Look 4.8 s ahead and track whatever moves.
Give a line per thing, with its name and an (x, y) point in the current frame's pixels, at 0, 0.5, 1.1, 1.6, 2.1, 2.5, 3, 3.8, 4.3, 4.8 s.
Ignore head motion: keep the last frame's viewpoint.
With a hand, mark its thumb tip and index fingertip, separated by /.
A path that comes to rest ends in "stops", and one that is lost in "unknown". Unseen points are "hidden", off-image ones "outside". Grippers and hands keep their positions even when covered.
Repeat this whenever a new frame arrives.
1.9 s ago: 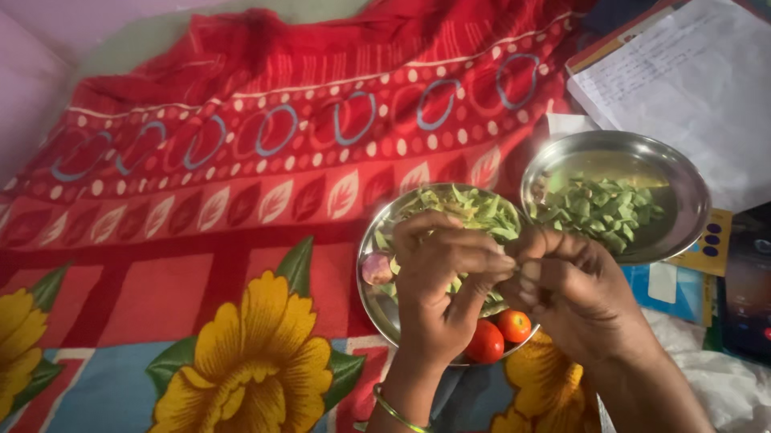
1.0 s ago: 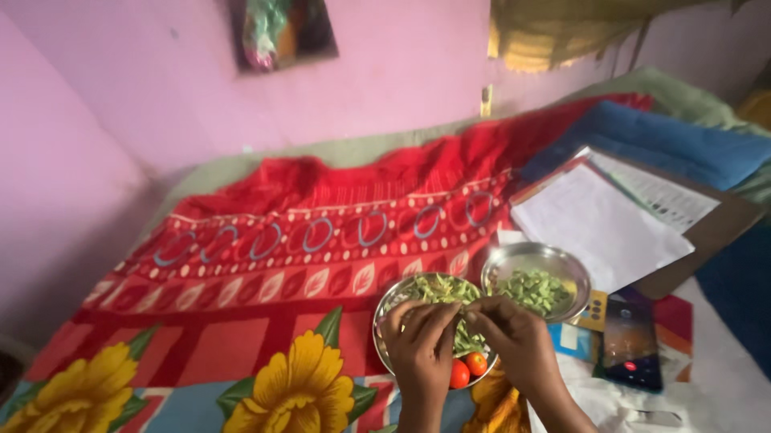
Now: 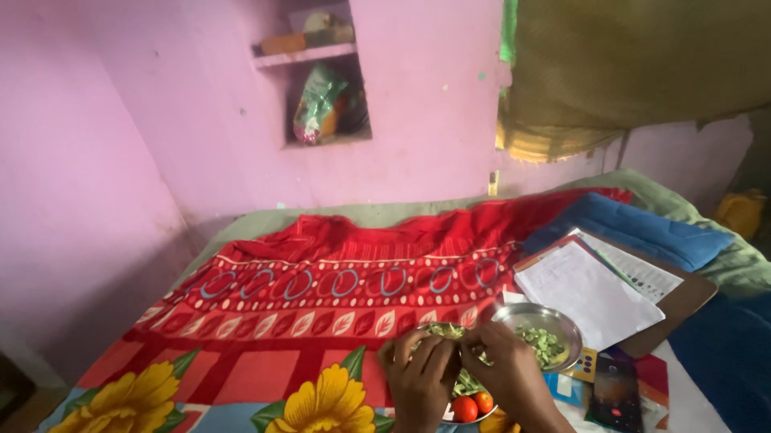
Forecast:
flat green bean pod: (465, 332) (467, 341) (412, 309) (420, 266) (450, 270) (481, 293) (444, 242) (488, 277) (461, 277) hidden
left hand: (457, 352)/(450, 342) (460, 345)/(464, 340) (388, 304)/(383, 303) (399, 252)/(393, 251) (429, 264)/(426, 251) (476, 306)/(470, 285) (439, 251)/(433, 239) (489, 284)/(482, 273) (447, 273)/(447, 267) (421, 251)/(424, 235)
right hand: (465, 352)/(467, 339) (479, 339)/(482, 343) (490, 314)/(491, 321) (478, 241)/(472, 232) (484, 278)/(480, 266) (487, 307)/(488, 292) (450, 248)/(452, 240) (499, 280)/(500, 285) (482, 281)/(477, 283) (500, 272)/(501, 258)

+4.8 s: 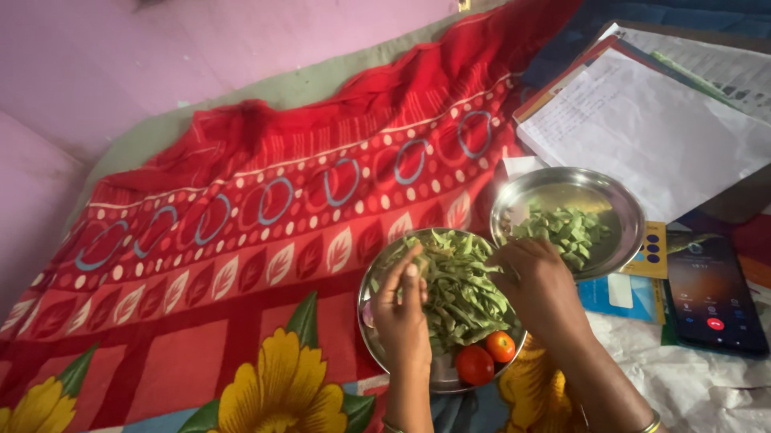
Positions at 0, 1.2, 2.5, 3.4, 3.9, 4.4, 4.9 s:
left hand: (414, 266)/(415, 249) (458, 282)/(466, 282) (455, 282)/(451, 279) (446, 288)/(446, 307) (394, 281)/(408, 294) (498, 288)/(495, 257) (396, 264)/(399, 255)
right hand: (493, 276)/(492, 263) (479, 292)/(480, 290) (471, 282)/(468, 272) (482, 307)/(452, 282) (468, 264)/(459, 271) (488, 266)/(467, 267) (680, 195)/(641, 175)

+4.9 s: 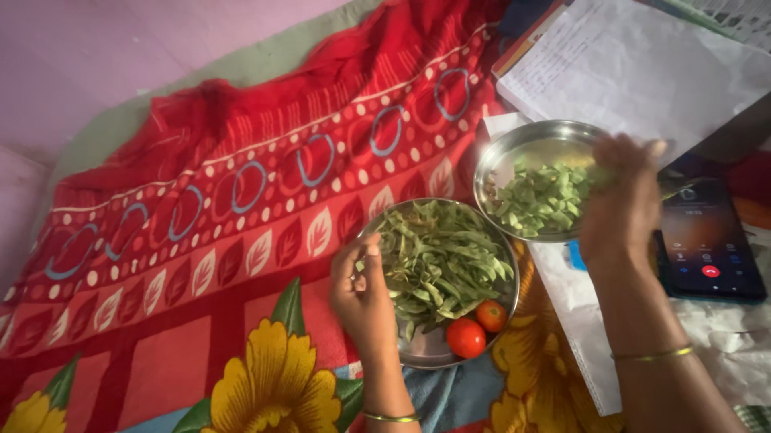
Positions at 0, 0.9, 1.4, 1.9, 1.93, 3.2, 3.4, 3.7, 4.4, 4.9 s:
flat green bean pod: hidden hidden hidden hidden hidden (442, 244) (440, 245) (439, 249) (439, 260) (362, 262)
left hand: (370, 248)/(373, 238) (285, 277)/(284, 272) (269, 285)/(264, 279) (282, 279)/(281, 273) (286, 278)/(285, 272) (439, 257)/(437, 239) (428, 261)/(431, 242) (430, 266)/(429, 246) (428, 264)/(426, 258) (340, 257)/(335, 253)
right hand: (662, 149)/(621, 132) (421, 282)/(412, 260) (420, 303)/(415, 291) (435, 320)/(427, 305) (433, 320)/(427, 306) (452, 248)/(446, 236) (455, 249)/(452, 234) (449, 265)/(451, 248) (458, 265)/(458, 265) (512, 202)/(513, 194)

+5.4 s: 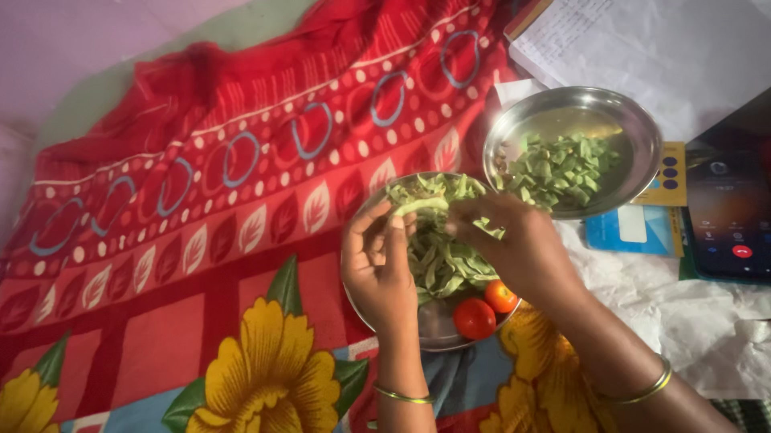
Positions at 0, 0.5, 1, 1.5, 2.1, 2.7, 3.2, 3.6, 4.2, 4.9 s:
flat green bean pod: (420, 207) (449, 217) (459, 237) (440, 248) (418, 224) (445, 241) (445, 234) (393, 229) (394, 220) (395, 227)
left hand: (397, 221)/(388, 206) (449, 227)/(441, 211) (445, 245)/(446, 243) (435, 252)/(428, 251) (419, 228)/(412, 220) (449, 257)/(440, 235) (440, 233)/(439, 228) (379, 231)/(387, 228) (395, 222)/(392, 212) (401, 225)/(395, 214)
right hand: (458, 224)/(458, 206) (464, 228)/(467, 217) (474, 241)/(476, 243) (475, 237)/(472, 241) (477, 233)/(454, 209) (475, 259)/(465, 245) (453, 248)/(459, 237) (542, 170)/(522, 180) (535, 182)/(519, 180) (464, 228)/(453, 201)

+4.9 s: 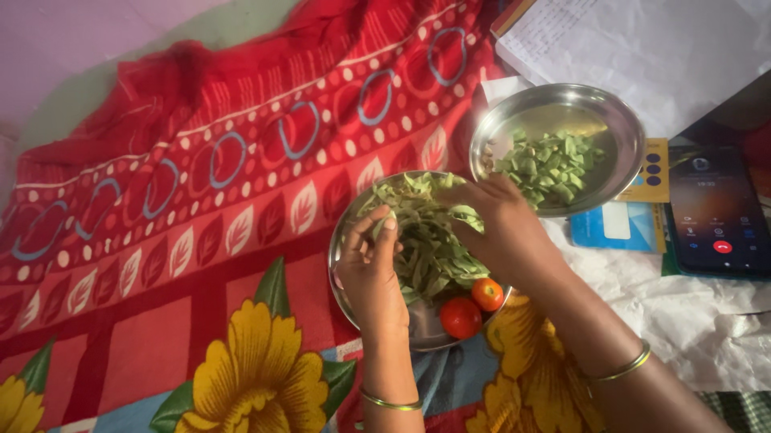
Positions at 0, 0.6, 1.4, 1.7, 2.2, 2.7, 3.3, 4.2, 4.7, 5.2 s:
flat green bean pod: (384, 224) (386, 223) (399, 215) (420, 220) (433, 216) hidden hidden hidden hidden hidden
left hand: (390, 221)/(384, 210) (392, 222)/(386, 210) (390, 221)/(392, 200) (422, 227)/(414, 208) (425, 238)/(422, 216) (433, 235)/(424, 241) (398, 234)/(415, 233) (356, 219)/(368, 213) (356, 223)/(366, 216) (365, 220)/(364, 208)
right hand: (453, 224)/(442, 197) (552, 153)/(562, 131) (453, 213)/(443, 194) (443, 228)/(435, 209) (459, 232)/(443, 212) (457, 242)/(439, 223) (442, 242)/(421, 225) (594, 130)/(585, 118) (435, 255)/(423, 236) (455, 206)/(454, 202)

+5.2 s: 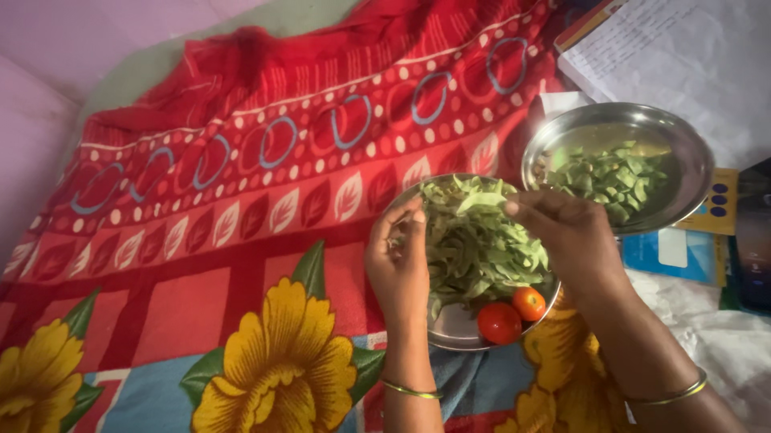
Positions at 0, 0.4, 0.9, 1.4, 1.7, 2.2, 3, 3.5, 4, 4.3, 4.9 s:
flat green bean pod: (484, 200) (467, 227) (483, 218) (488, 216) (506, 226) (446, 219) (489, 219) (488, 217) (490, 227) (500, 230) (493, 223)
left hand: (418, 214)/(418, 203) (487, 228)/(480, 214) (485, 229)/(487, 200) (475, 226)/(477, 205) (493, 233)/(498, 219) (443, 219)/(432, 210) (488, 227)/(488, 205) (476, 231)/(480, 211) (472, 237)/(481, 219) (495, 235)/(493, 228) (478, 234)/(473, 218)
right hand: (509, 212)/(507, 208) (506, 219)/(497, 212) (497, 222)/(487, 221) (499, 227)/(499, 214) (518, 228)/(516, 233) (472, 248)/(467, 238) (503, 214)/(498, 219) (502, 225)/(504, 212) (503, 232)/(509, 222) (513, 234)/(513, 237) (511, 222)/(510, 204)

